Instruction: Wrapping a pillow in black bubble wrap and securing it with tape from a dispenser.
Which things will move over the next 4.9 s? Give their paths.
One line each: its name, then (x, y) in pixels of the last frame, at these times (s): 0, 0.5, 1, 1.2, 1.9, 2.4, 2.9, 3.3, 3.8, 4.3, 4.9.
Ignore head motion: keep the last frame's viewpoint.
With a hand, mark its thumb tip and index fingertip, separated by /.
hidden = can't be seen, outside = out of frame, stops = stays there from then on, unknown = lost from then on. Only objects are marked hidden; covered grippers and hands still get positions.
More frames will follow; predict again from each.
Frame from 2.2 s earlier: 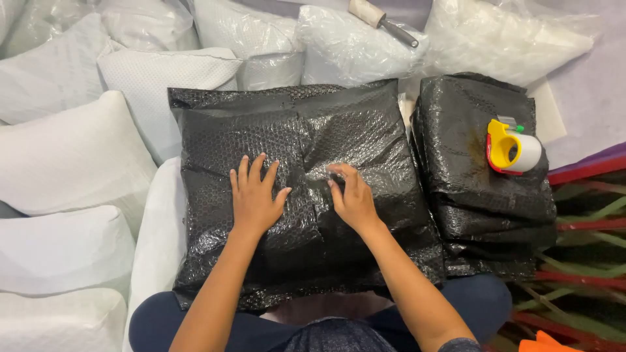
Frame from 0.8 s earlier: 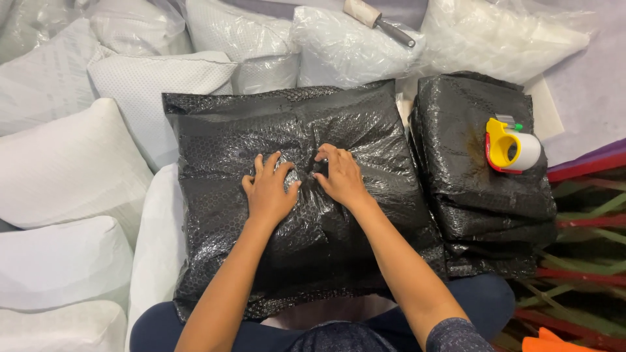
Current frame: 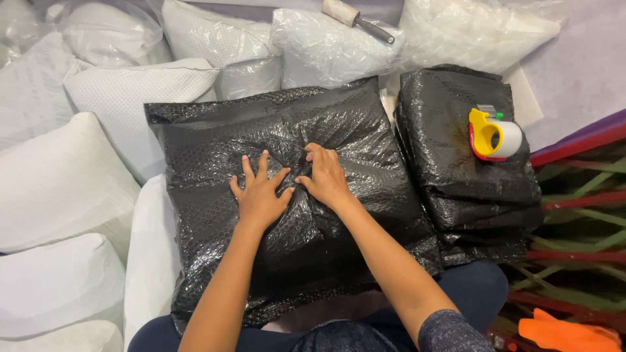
piece of clear tape: (304, 164) (305, 168) (303, 171) (304, 172) (307, 162) (307, 162) (306, 171) (303, 176) (297, 179) stops
left hand: (289, 191)/(286, 173) (291, 188)/(286, 170) (274, 177)/(273, 158) (278, 184)/(273, 167) (282, 181)/(279, 173) (293, 186)/(288, 175) (290, 182)/(290, 174) (295, 190)/(290, 171) (291, 192)/(290, 172) (291, 193)/(289, 171) (285, 186)/(289, 171)
right hand: (301, 182)/(308, 150) (311, 169)/(314, 170) (311, 175)/(312, 174) (312, 174)/(313, 173) (305, 172)/(312, 152) (301, 174)/(313, 151) (311, 176)/(313, 175) (307, 179)/(307, 183) (305, 180)/(304, 185) (303, 181)/(303, 185) (303, 185)/(309, 186)

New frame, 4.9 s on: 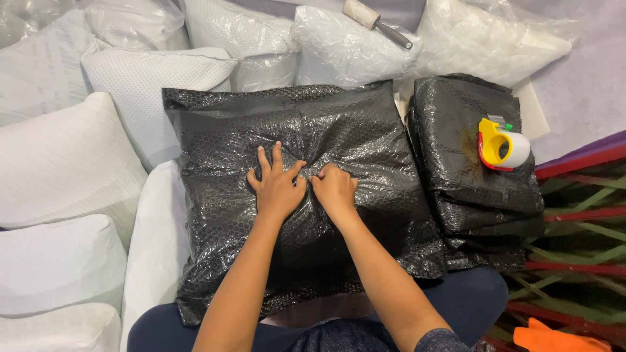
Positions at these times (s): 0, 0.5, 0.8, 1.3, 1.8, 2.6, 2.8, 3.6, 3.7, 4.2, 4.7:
pillow wrapped in black bubble wrap: (304, 193) (304, 191) (304, 191) (305, 192) (305, 191) (306, 186) (308, 174) (321, 179) (321, 177) (317, 173) (317, 184)
piece of clear tape: (309, 175) (312, 173) (310, 172) (310, 174) (310, 173) (328, 173) stops
left hand: (298, 180)/(301, 165) (295, 181)/(301, 165) (295, 182)/(300, 164) (295, 183)/(299, 165) (295, 183)/(299, 165) (289, 171)/(293, 157) (304, 192)/(304, 174) (206, 269)/(185, 269) (209, 272)/(191, 272) (210, 266)/(186, 261) (177, 328)/(193, 289)
right hand: (315, 180)/(320, 182) (314, 189)/(315, 171) (305, 202)/(310, 175) (304, 205)/(308, 178) (308, 201)/(311, 181) (308, 201)/(309, 173) (320, 194)/(323, 169) (441, 232)/(458, 232) (439, 233)/(454, 234) (434, 247)/(446, 242) (459, 262)/(444, 240)

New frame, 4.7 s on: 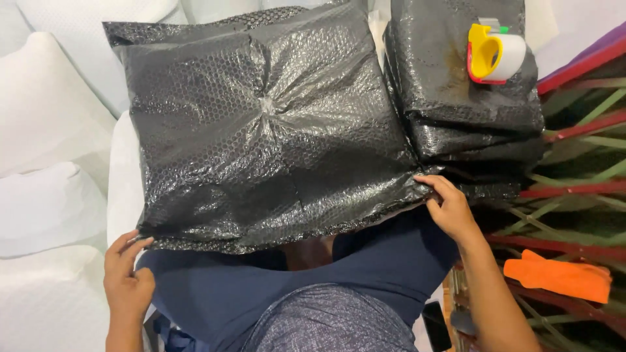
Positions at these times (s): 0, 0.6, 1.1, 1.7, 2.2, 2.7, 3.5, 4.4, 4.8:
pillow wrapped in black bubble wrap: (271, 127) (272, 125) (265, 126) (261, 128) (260, 128) (261, 133) (257, 132) (252, 130) (252, 129)
left hand: (140, 278)/(151, 242) (146, 242)/(142, 235) (177, 257)/(182, 231) (282, 231)/(293, 218) (279, 229)/(291, 211) (285, 222)/(295, 210) (286, 213)/(287, 201) (290, 214)/(287, 194) (280, 201)/(282, 196)
right hand: (433, 202)/(417, 179) (436, 183)/(426, 167) (351, 219)/(337, 211) (345, 216)/(340, 210) (342, 195)/(335, 193) (336, 201)/(332, 196) (316, 196)/(320, 192) (303, 190)/(310, 190) (301, 188)/(300, 187)

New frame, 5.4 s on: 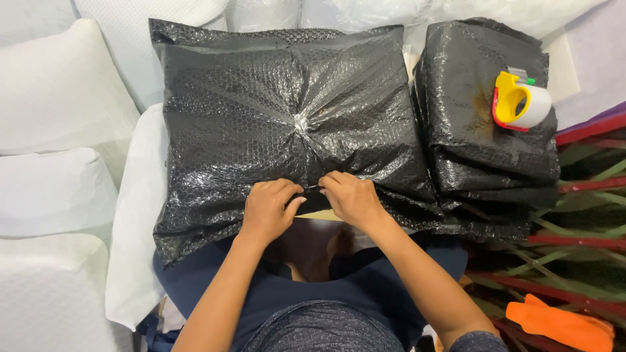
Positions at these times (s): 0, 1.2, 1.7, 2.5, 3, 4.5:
pillow wrapped in black bubble wrap: (296, 132) (320, 127) stops
yellow and red tape dispenser: (520, 102) (503, 83) (472, 104) (314, 237) (312, 250) (296, 262)
left hand: (302, 198)/(301, 191) (305, 237)/(298, 215) (336, 200)/(331, 175) (290, 220)/(306, 201) (308, 227)/(321, 215) (309, 245)/(311, 243)
right hand: (323, 186)/(324, 188) (494, 102)/(519, 99) (458, 139)/(484, 126) (331, 217)/(331, 199) (323, 219)/(327, 220) (316, 232)/(317, 234)

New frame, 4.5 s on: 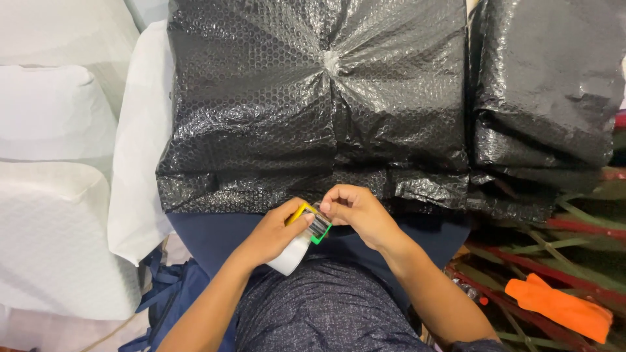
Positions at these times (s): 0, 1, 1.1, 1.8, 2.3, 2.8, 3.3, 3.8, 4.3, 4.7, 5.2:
yellow and red tape dispenser: (296, 239) (300, 236) (300, 236) (304, 239) (310, 235) (307, 237) (303, 232) (305, 234) (305, 235) (308, 225) (308, 212)
left hand: (312, 220)/(314, 218) (313, 218)/(313, 219) (313, 218)/(314, 219) (313, 218)/(311, 216) (315, 218)/(315, 211) (310, 217)/(318, 212) (309, 215)/(308, 207) (311, 216)/(311, 211) (313, 216)/(311, 206) (311, 199)/(318, 192) (298, 181)/(315, 184)
right hand: (320, 206)/(322, 209) (321, 204)/(320, 204) (322, 205)/(320, 205) (319, 206)/(318, 207) (321, 206)/(319, 207) (342, 187)/(328, 206) (317, 197)/(319, 201) (315, 201)/(317, 204) (316, 202)/(318, 206) (322, 191)/(322, 195) (339, 190)/(340, 197)

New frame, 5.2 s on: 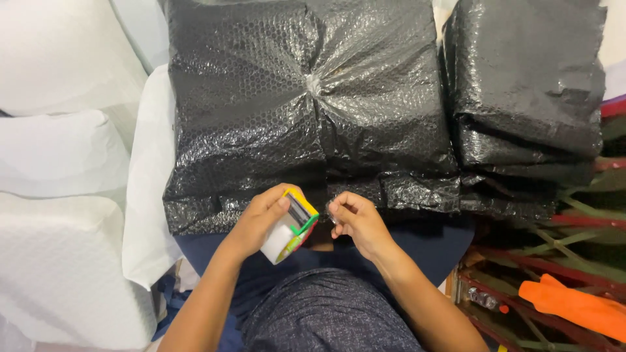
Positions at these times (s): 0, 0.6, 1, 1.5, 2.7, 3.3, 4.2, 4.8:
pillow wrapped in black bubble wrap: (309, 103) (309, 103) (309, 103) (309, 103) (309, 103) (309, 103) (298, 103) (293, 108)
yellow and red tape dispenser: (291, 226) (339, 183) (411, 151) (512, 60) (550, 62) stops
piece of clear tape: (332, 212) (360, 194) hidden hidden (335, 212) (306, 239) (337, 217) (324, 215)
left hand: (285, 200)/(303, 201) (304, 161)/(319, 161) (305, 162)/(322, 143) (239, 223)/(241, 210) (331, 212)/(334, 212) (298, 234)/(303, 184) (303, 232)/(303, 204) (298, 218)/(300, 211)
right hand: (329, 205)/(331, 211) (371, 196)/(366, 198) (450, 158)/(437, 156) (556, 52)/(546, 60) (335, 216)/(350, 196) (322, 217)/(304, 230) (337, 225)/(342, 210) (336, 214)/(329, 214)

